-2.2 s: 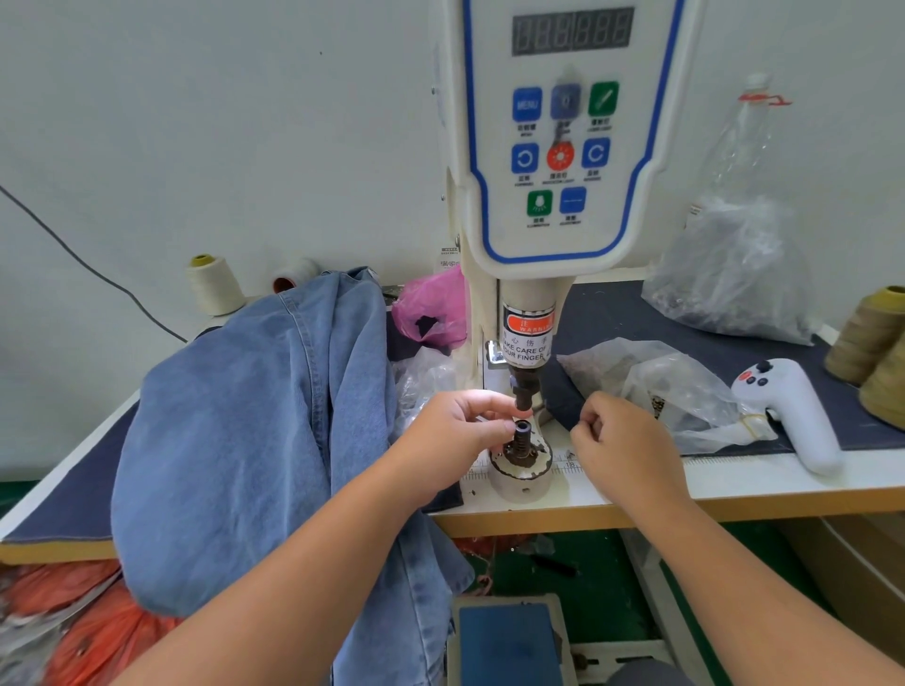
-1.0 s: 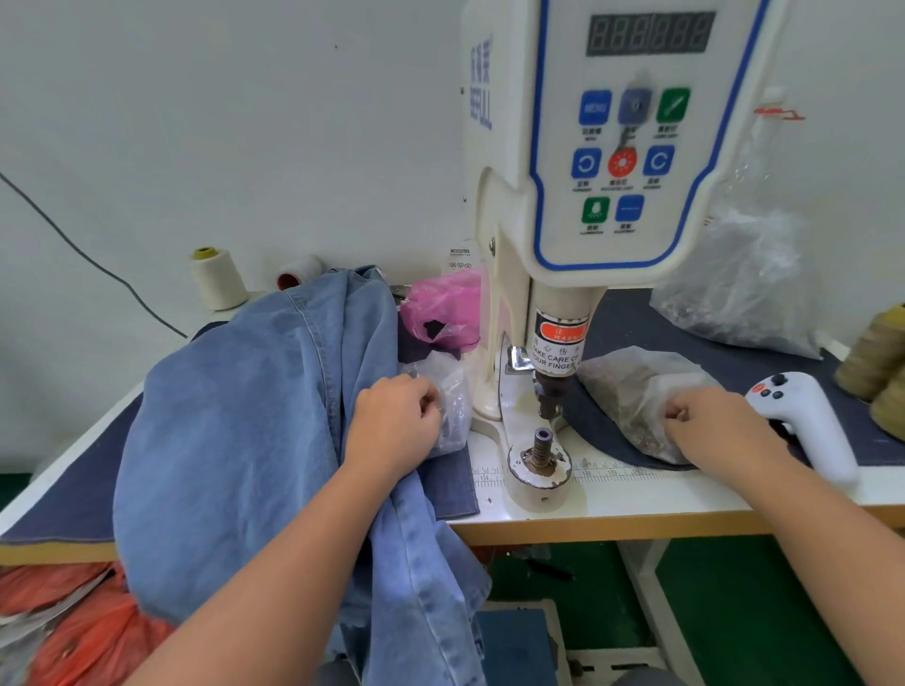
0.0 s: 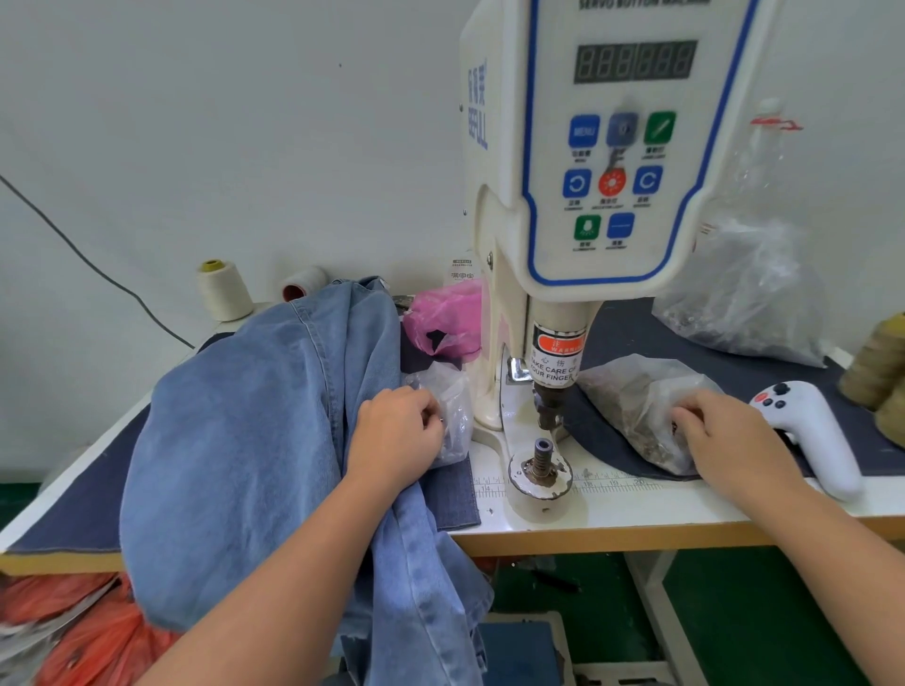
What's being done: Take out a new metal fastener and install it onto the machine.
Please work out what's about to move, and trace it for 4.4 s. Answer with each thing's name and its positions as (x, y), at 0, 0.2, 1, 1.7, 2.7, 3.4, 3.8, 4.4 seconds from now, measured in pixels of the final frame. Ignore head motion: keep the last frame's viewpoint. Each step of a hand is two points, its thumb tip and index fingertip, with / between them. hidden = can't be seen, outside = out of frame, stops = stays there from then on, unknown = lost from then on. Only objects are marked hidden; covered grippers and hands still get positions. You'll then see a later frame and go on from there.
pink plastic bag: (445, 318) (445, 318) (445, 318) (445, 318) (445, 318) (445, 318) (449, 302) (438, 302)
small metal fastener: hidden hidden (596, 412) (558, 420) (547, 426) hidden hidden hidden
left hand: (430, 412)/(435, 417) (431, 412)/(436, 417) (431, 413)/(437, 419) (430, 412)/(433, 417) (430, 411)/(436, 416) (425, 364)/(441, 361) (464, 353)/(467, 361) (443, 356)/(429, 345)
right hand: (680, 408)/(678, 428) (685, 411)/(680, 424) (598, 413)/(589, 417) (551, 430)/(554, 444) (570, 457)/(543, 423) (634, 433)/(618, 426) (611, 444)/(603, 444) (615, 447)/(607, 447)

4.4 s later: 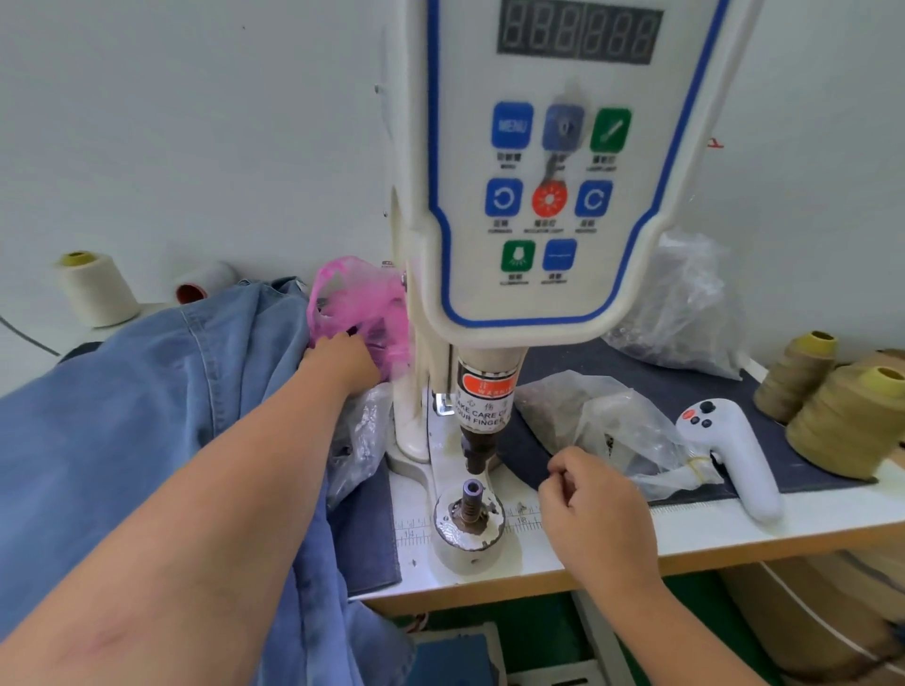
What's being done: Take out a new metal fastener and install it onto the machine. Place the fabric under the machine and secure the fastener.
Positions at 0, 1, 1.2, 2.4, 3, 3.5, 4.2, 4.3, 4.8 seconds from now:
blue denim jeans: (163, 410) (163, 410) (163, 410) (163, 410) (163, 410) (173, 461) (173, 507) (166, 509) (255, 536)
black fabric piece: hidden hidden (350, 340) (397, 442) (435, 579) (423, 645) (377, 594) (373, 599) (398, 660)
pink plastic bag: (362, 310) (356, 316) (359, 314) (360, 340) stops
left hand: (367, 371)/(353, 358) (337, 355)/(338, 368) (323, 338)/(334, 346) (362, 434)/(386, 419) (373, 643)/(435, 597) (367, 505)/(351, 504) outside outside (205, 386)/(189, 409)
right hand: (550, 476)/(542, 476) (554, 478)/(546, 479) (557, 479)/(548, 481) (554, 484)/(546, 469) (416, 572)/(412, 566) outside/(396, 679) (369, 608)/(370, 602) (365, 612)/(368, 612) (385, 683)/(368, 684)

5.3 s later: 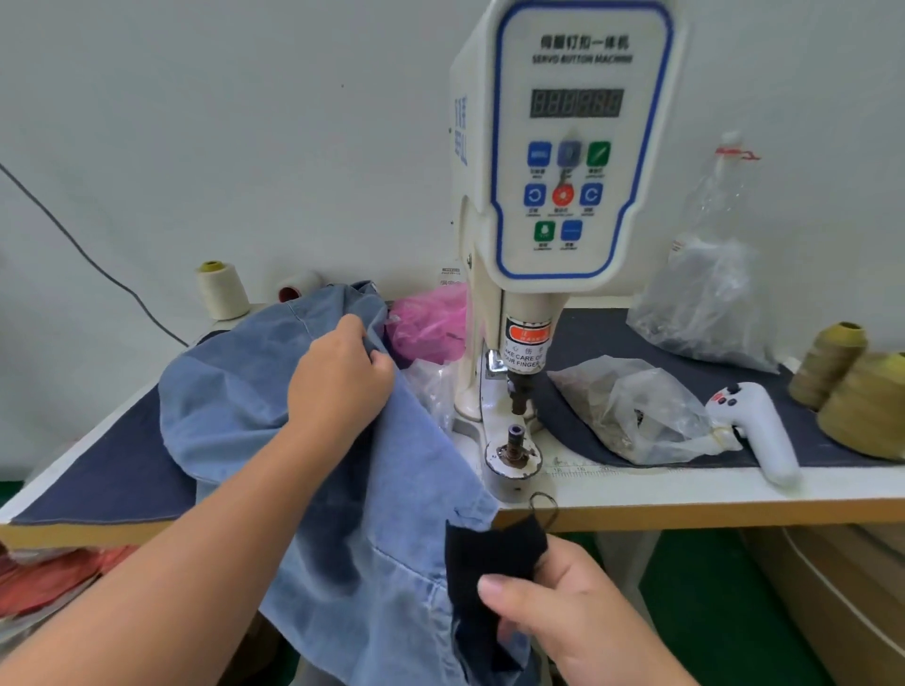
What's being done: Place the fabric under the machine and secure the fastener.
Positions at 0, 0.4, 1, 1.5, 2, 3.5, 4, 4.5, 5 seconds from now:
blue denim jeans: (361, 474) (341, 497) (343, 470) (356, 487) (382, 466) (384, 482) (383, 484) (402, 493) (379, 400)
black fabric piece: (488, 566) (492, 481) (493, 495) (553, 471) (560, 476) (541, 520) (540, 493) (546, 471) (547, 481)
left hand: (361, 348)/(355, 356) (418, 397)/(448, 368) (405, 368)/(403, 379) (504, 463)/(487, 460) (513, 415)/(476, 424) (564, 469)/(563, 463) (524, 442)/(502, 450) (535, 417)/(522, 424) (531, 440)/(534, 426)
right hand: (480, 607)/(447, 554) (472, 501)/(463, 492) (479, 520)/(456, 476) (538, 502)/(519, 450) (545, 510)/(538, 480) (534, 554)/(535, 536) (567, 519)/(549, 509) (583, 502)/(571, 501) (591, 516)/(555, 491)

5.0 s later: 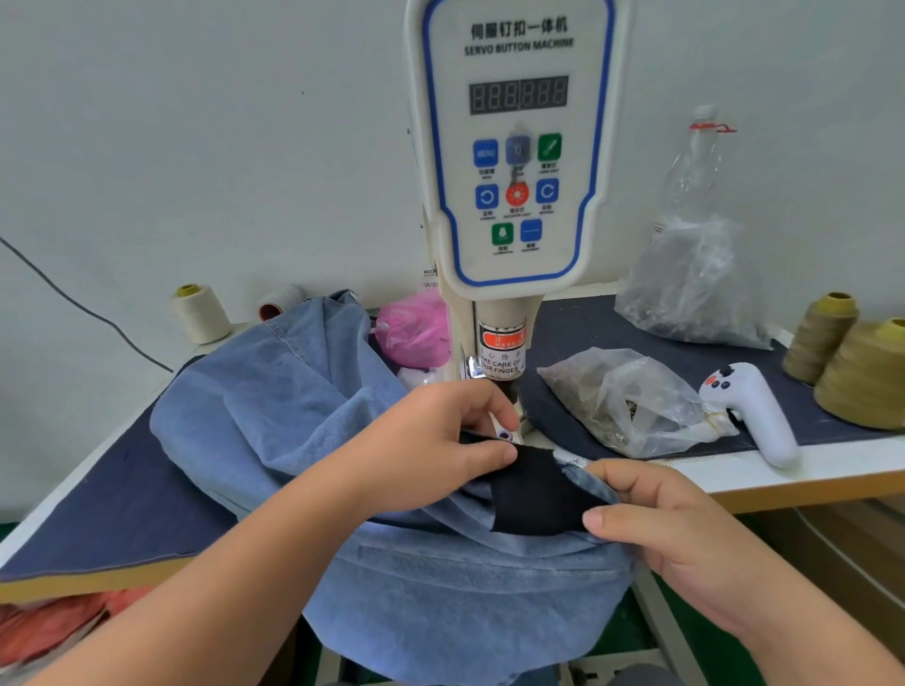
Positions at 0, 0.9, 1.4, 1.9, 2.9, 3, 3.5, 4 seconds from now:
blue denim jeans: (339, 431) (336, 459) (332, 456) (335, 445) stops
black fabric piece: (534, 492) (512, 500) (525, 512) (526, 503) (523, 453) (523, 453) (523, 452) (530, 460)
left hand: (516, 450)/(517, 435) (494, 502)/(504, 454) (482, 472)/(509, 459) (495, 467)/(511, 453) (475, 437)/(447, 444) (475, 439)/(447, 442) (487, 428)/(486, 450) (492, 426)/(499, 447)
right hand: (583, 526)/(545, 501) (564, 491)/(550, 503) (569, 520)/(545, 507) (530, 512)/(531, 528) (551, 464)/(543, 462) (554, 463)/(544, 458) (552, 452)/(545, 454) (547, 479)/(557, 468)

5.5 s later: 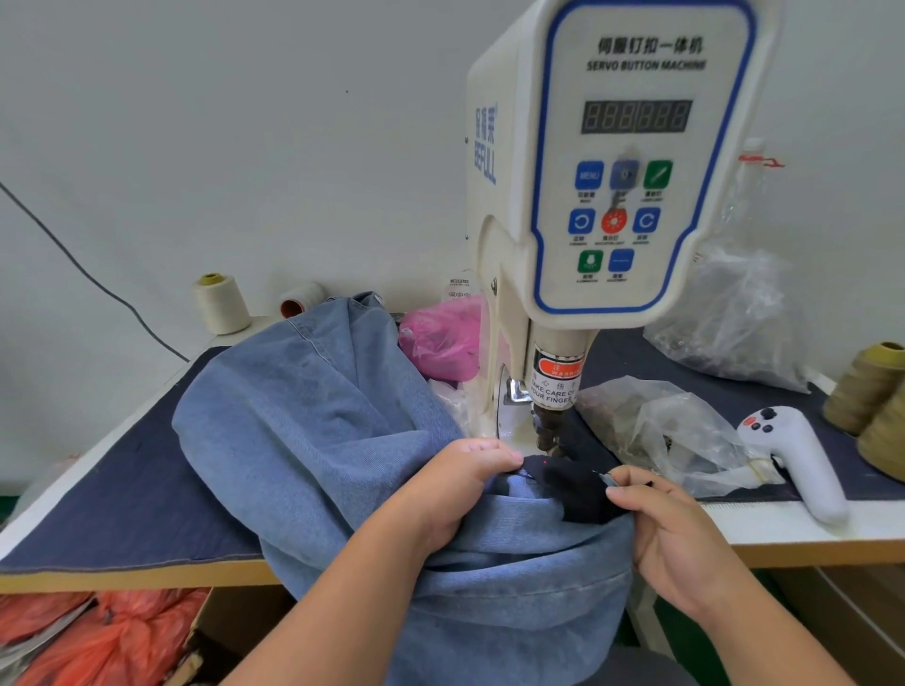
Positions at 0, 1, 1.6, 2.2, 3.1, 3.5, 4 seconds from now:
blue denim jeans: (361, 467) (366, 471) (380, 504) (380, 490) (359, 472) (355, 462) (348, 453)
black fabric piece: (574, 487) (621, 479) (643, 608) (581, 554) (553, 528) (554, 523) (562, 528)
left hand: (523, 461)/(537, 473) (526, 451)/(523, 470) (630, 584)/(616, 542) (572, 507)/(549, 528) (505, 486)/(528, 497) (502, 476)/(514, 492) (508, 496)/(508, 503)
right hand: (605, 501)/(606, 498) (668, 483)/(656, 481) (610, 558)/(582, 494) (594, 545)/(556, 525) (571, 518)/(560, 522) (569, 525)/(579, 526) (575, 526)/(558, 497)

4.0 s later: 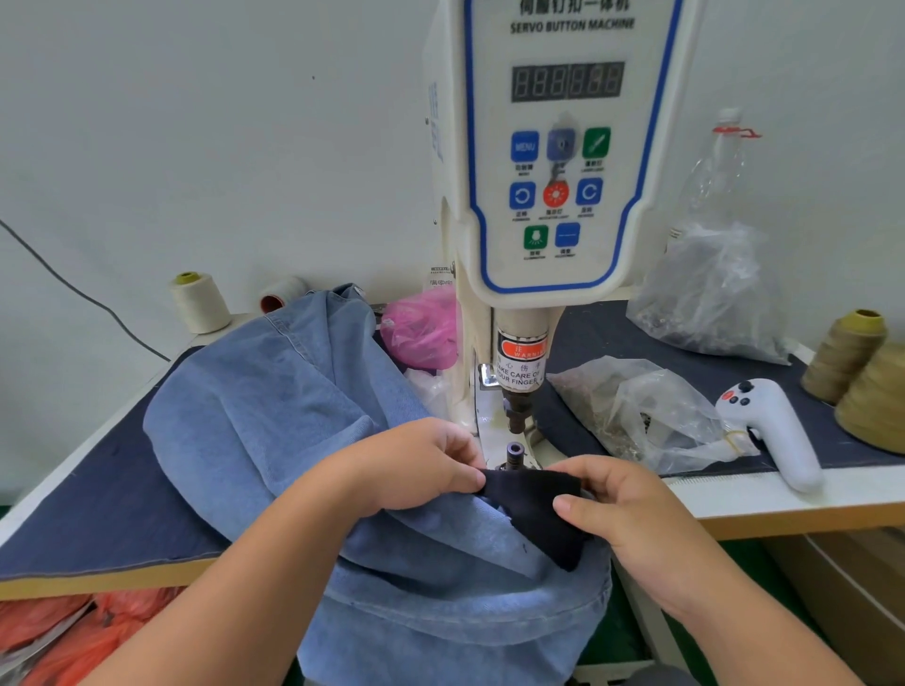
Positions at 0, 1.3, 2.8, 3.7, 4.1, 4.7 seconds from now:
blue denim jeans: (318, 446) (322, 438) (341, 457) stops
black fabric piece: (536, 509) (541, 480) (567, 472) (565, 494) (567, 490) (571, 484)
left hand: (483, 480)/(483, 488) (483, 439)/(495, 439) (495, 448)/(504, 452) (494, 450)/(506, 452) (494, 450)/(506, 448) (487, 448)/(486, 429)
right hand: (550, 507)/(530, 479) (559, 478)/(581, 497) (590, 470)/(613, 472) (560, 472)/(551, 484) (568, 470)/(552, 479) (568, 463)/(559, 469)

